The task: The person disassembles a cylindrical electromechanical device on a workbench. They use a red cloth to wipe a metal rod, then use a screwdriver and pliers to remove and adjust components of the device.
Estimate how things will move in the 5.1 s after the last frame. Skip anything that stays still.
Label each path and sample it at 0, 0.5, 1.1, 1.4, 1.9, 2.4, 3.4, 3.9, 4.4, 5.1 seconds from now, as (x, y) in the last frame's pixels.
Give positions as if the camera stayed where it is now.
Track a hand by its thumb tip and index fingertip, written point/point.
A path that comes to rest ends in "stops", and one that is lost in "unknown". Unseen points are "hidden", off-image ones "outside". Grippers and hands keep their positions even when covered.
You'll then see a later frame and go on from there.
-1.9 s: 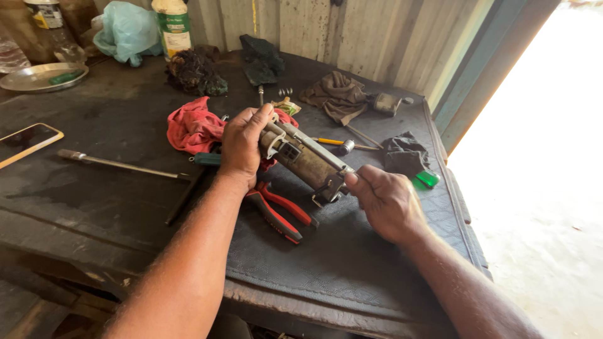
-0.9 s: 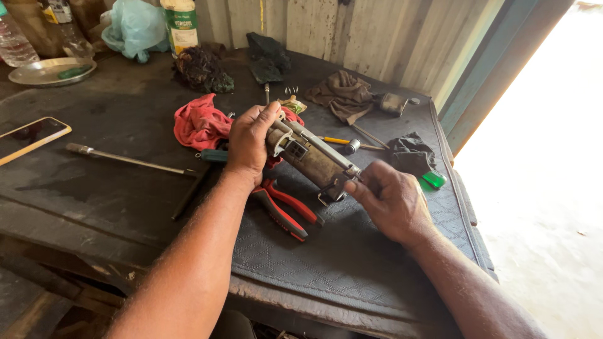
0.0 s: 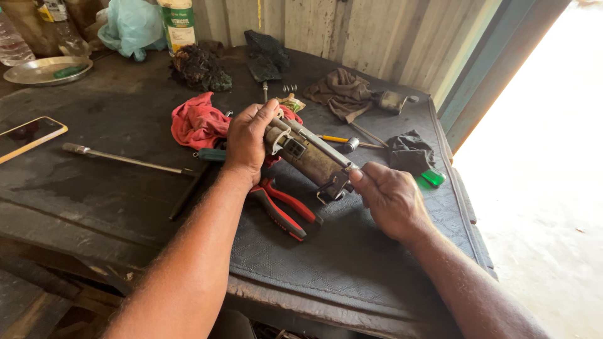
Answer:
left hand: (271, 103)/(280, 120) (271, 101)/(280, 118) (271, 101)/(278, 119) (271, 101)/(277, 119) (271, 101)/(277, 119) (270, 102)/(277, 119) (269, 102)/(278, 119) (271, 104)/(282, 109) (271, 100)/(279, 119) (276, 97)/(294, 108)
right hand: (353, 173)/(365, 192) (354, 168)/(363, 194) (353, 174)/(365, 187) (353, 174)/(364, 191) (350, 178)/(366, 188) (350, 177)/(368, 187) (352, 174)/(366, 173) (327, 206)/(343, 158) (322, 200)/(350, 154) (329, 194)/(355, 155)

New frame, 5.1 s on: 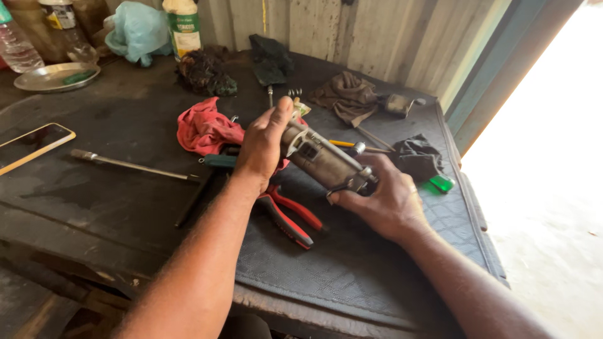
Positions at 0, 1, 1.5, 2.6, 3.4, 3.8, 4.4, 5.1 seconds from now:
cylindrical metal starter motor: (323, 159) (324, 155) (304, 125) (301, 125) (302, 123) (303, 127) (323, 156) (309, 170)
red-handled pliers: (286, 213) (277, 204) (372, 221) (348, 164) (360, 160) (364, 163) (397, 159) (369, 170)
left hand: (281, 103)/(300, 113) (314, 128)/(304, 110) (269, 103)/(274, 106) (270, 102)/(268, 108) (271, 103)/(271, 107) (273, 106)/(272, 107) (322, 129)/(301, 108) (285, 121)/(289, 127)
right hand: (336, 200)/(361, 161) (280, 229)/(289, 201) (408, 234)/(385, 222) (337, 195)/(358, 165) (365, 179)/(355, 158) (370, 181)/(357, 162) (395, 181)/(408, 156) (359, 206)/(371, 186)

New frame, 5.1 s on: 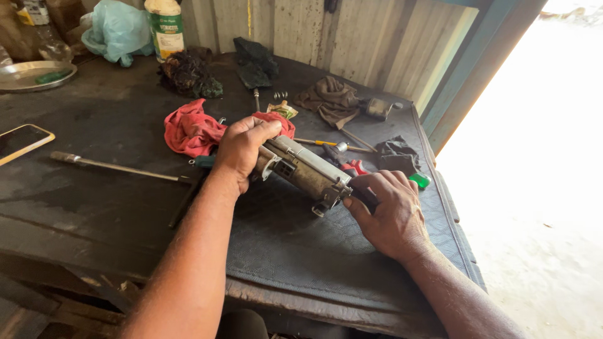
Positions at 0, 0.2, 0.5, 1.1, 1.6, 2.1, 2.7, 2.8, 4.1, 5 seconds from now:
cylindrical metal starter motor: (300, 169) (299, 171) (300, 171) (319, 170) (313, 177) (306, 180) (309, 174) (309, 173) (323, 171) (322, 168)
red cloth: (193, 130) (193, 130) (193, 130) (193, 130) (193, 130) (193, 130) (193, 130) (193, 130) (193, 130) (219, 144)
left hand: (276, 124)/(279, 129) (272, 135)/(275, 128) (270, 139)/(277, 126) (301, 133)/(298, 127) (301, 138)/(298, 121) (288, 131)/(288, 123) (287, 125)/(285, 127) (289, 125)/(286, 128) (227, 107)/(229, 112) (215, 143)/(194, 145)
right hand: (347, 202)/(357, 184) (331, 214)/(355, 181) (314, 220)/(348, 182) (341, 213)/(362, 166) (333, 225)/(355, 169) (356, 193)/(360, 166) (325, 220)/(337, 171) (328, 219)/(338, 172) (352, 179)/(374, 160) (357, 174)/(369, 166)

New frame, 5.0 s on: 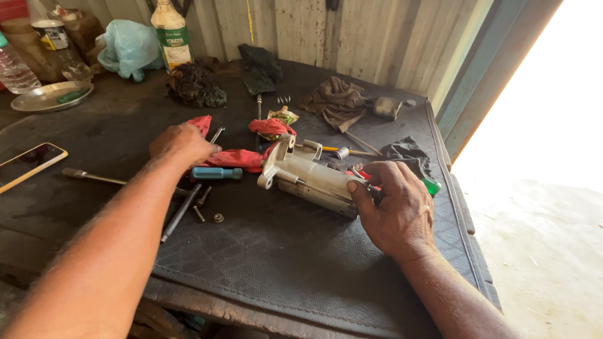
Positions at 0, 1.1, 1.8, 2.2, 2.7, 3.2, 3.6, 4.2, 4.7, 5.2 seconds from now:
red cloth: (221, 153) (235, 111) (235, 108) (273, 127) (242, 168) stops
blue T-handle socket wrench: (259, 107) (216, 75) (149, 16) (187, 19) (210, 19) (361, 125) (454, 192) (488, 241) (479, 247) (473, 239)
left hand: (216, 152)/(197, 155) (236, 85)/(245, 95) (191, 13)/(186, 6) (252, 39)/(258, 38) (256, 37)/(253, 30) (428, 139)/(438, 134) (469, 192)/(496, 196) (452, 214)/(475, 235) (444, 228)/(465, 246) (474, 287)/(472, 293)
right hand: (352, 183)/(366, 173) (355, 181)/(374, 158) (367, 175)/(387, 154) (381, 162)/(401, 147) (390, 154)/(404, 142) (462, 150)/(448, 145) (567, 242)/(555, 236) outside (595, 307)/(602, 294) (592, 298)/outside

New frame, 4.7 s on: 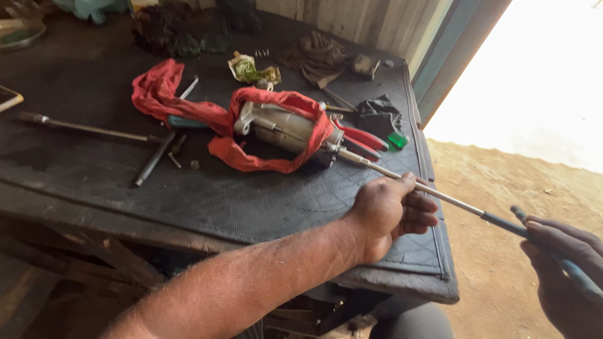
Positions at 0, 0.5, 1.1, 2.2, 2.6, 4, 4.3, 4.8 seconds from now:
cylindrical metal starter motor: (285, 127) (285, 127) (285, 127) (296, 140) stops
red cloth: (219, 118) (219, 118) (219, 118) (219, 118) (219, 118) (203, 115) (158, 90) (158, 90)
blue T-handle socket wrench: (438, 194) (436, 194) (426, 188) (431, 200) (431, 208) stops
left hand: (409, 175)/(426, 190) (429, 218)/(427, 226) (465, 209)/(447, 196) (304, 104)/(287, 104) (303, 103)/(286, 103) (232, 60)/(226, 72) (279, 93)/(282, 97) (276, 98)/(278, 99)
right hand: (526, 240)/(533, 229) (525, 236)/(552, 212) (516, 213)/(521, 203) (542, 217)/(515, 234) (527, 222)/(508, 236) (486, 252)/(498, 225) (481, 250)/(494, 229) (482, 236)/(497, 232)

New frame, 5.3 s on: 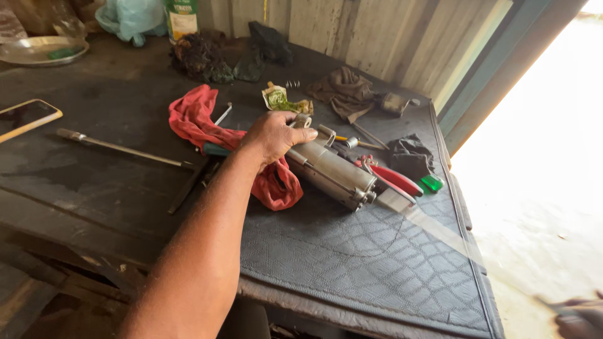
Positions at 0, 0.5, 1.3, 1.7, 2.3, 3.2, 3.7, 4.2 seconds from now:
cylindrical metal starter motor: (326, 170) (325, 173) (315, 176) (314, 180) (320, 184) (318, 180) (325, 187) (323, 183)
blue T-handle socket wrench: (469, 251) (383, 121) (340, 125) stops
left hand: (314, 135)/(307, 131) (310, 140)/(306, 138) (288, 95)/(288, 122) (285, 92)/(284, 115) (272, 82)/(285, 108) (263, 71)/(280, 84) (324, 145)/(320, 147) (313, 131)/(306, 134)
right hand: (543, 282)/(551, 288) (408, 144)/(415, 146) (329, 227)/(366, 175) (341, 227)/(369, 180) (335, 227)/(363, 171) (347, 213)/(375, 159) (359, 224)/(367, 164) (353, 228)/(368, 160)

